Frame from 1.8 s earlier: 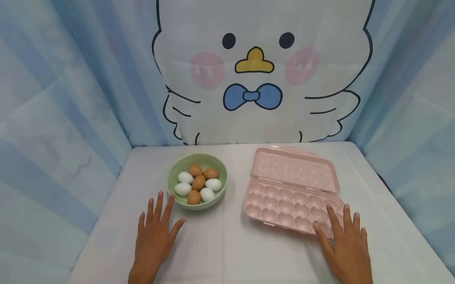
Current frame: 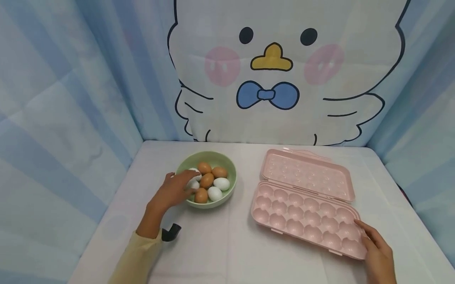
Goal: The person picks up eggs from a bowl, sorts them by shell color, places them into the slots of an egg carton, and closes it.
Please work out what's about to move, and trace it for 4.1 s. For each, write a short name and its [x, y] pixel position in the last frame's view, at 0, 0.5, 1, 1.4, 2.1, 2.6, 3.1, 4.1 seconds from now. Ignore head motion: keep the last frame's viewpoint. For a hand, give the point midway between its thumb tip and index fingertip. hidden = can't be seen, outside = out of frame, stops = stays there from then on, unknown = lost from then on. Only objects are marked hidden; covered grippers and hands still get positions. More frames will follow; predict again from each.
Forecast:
white egg: [193, 186] [194, 185] [194, 185] [195, 182] [214, 170] [243, 164] [261, 170] [271, 186]
left hand: [200, 182] [197, 186] [197, 186] [198, 182] [216, 171] [245, 164] [262, 171] [273, 186]

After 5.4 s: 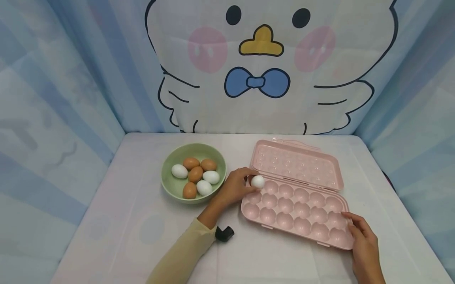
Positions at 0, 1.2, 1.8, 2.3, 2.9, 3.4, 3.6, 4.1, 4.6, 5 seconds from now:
white egg: [211, 177] [211, 177] [211, 177] [211, 177] [211, 177] [211, 177] [211, 177] [213, 180] [211, 178] [210, 165]
left hand: [260, 182] [261, 181] [261, 180] [255, 174] [226, 165] [207, 169] [209, 170] [215, 177] [214, 179] [213, 165]

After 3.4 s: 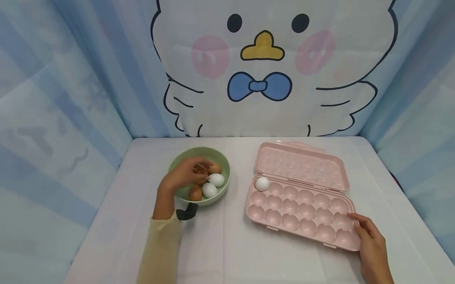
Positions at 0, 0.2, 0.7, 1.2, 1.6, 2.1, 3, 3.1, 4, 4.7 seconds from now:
white egg: [217, 180] [217, 180] [218, 181] [215, 180] [214, 167] [220, 159] [252, 166] [256, 168] [279, 179] [279, 182]
left hand: [212, 171] [213, 172] [220, 179] [219, 181] [218, 167] [223, 158] [256, 166] [259, 168] [281, 180] [282, 183]

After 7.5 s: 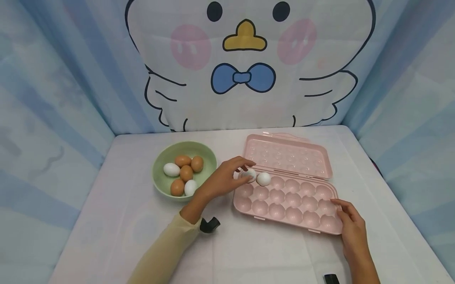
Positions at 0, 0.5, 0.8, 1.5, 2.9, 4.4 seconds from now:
white egg: [191, 188] [191, 188] [191, 188] [191, 188] [191, 188] [213, 165]
left hand: [254, 171] [228, 171] [213, 174] [195, 183] [194, 188] [215, 167]

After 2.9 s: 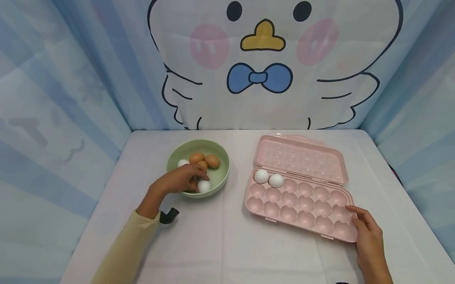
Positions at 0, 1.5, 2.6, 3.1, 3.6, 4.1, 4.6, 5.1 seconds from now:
white egg: [203, 186] [227, 164] [271, 169] [283, 173] [288, 175] [291, 180] [291, 181] [290, 183]
left hand: [206, 186] [228, 166] [272, 170] [285, 173] [290, 176] [293, 181] stops

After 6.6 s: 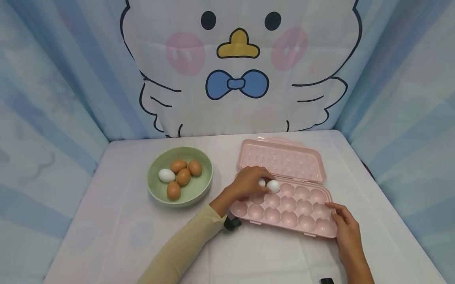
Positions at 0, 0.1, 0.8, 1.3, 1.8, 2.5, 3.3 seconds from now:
left hand: [273, 185] [274, 184] [260, 178] [225, 178] [184, 172] [172, 173] [173, 177]

